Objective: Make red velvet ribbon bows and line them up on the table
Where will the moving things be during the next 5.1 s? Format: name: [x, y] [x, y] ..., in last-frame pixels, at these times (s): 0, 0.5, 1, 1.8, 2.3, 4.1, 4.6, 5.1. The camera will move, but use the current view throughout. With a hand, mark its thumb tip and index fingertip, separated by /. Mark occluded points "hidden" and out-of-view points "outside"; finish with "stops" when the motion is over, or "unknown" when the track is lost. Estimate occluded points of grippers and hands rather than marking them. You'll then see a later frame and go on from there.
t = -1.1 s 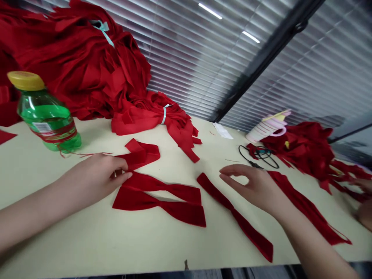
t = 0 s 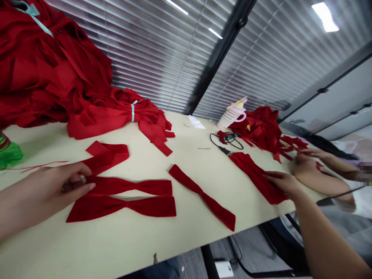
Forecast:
red velvet ribbon bow: [202, 194] [197, 189] [138, 145] [138, 172] [143, 175] [142, 178] [143, 179] [140, 171]
right hand: [263, 172]/[263, 172] [195, 188]/[193, 188] [141, 153]/[136, 150] [139, 170]/[132, 164] [168, 169]/[163, 165] [167, 169]/[163, 165] [167, 169]/[163, 166] [154, 169]/[148, 165]

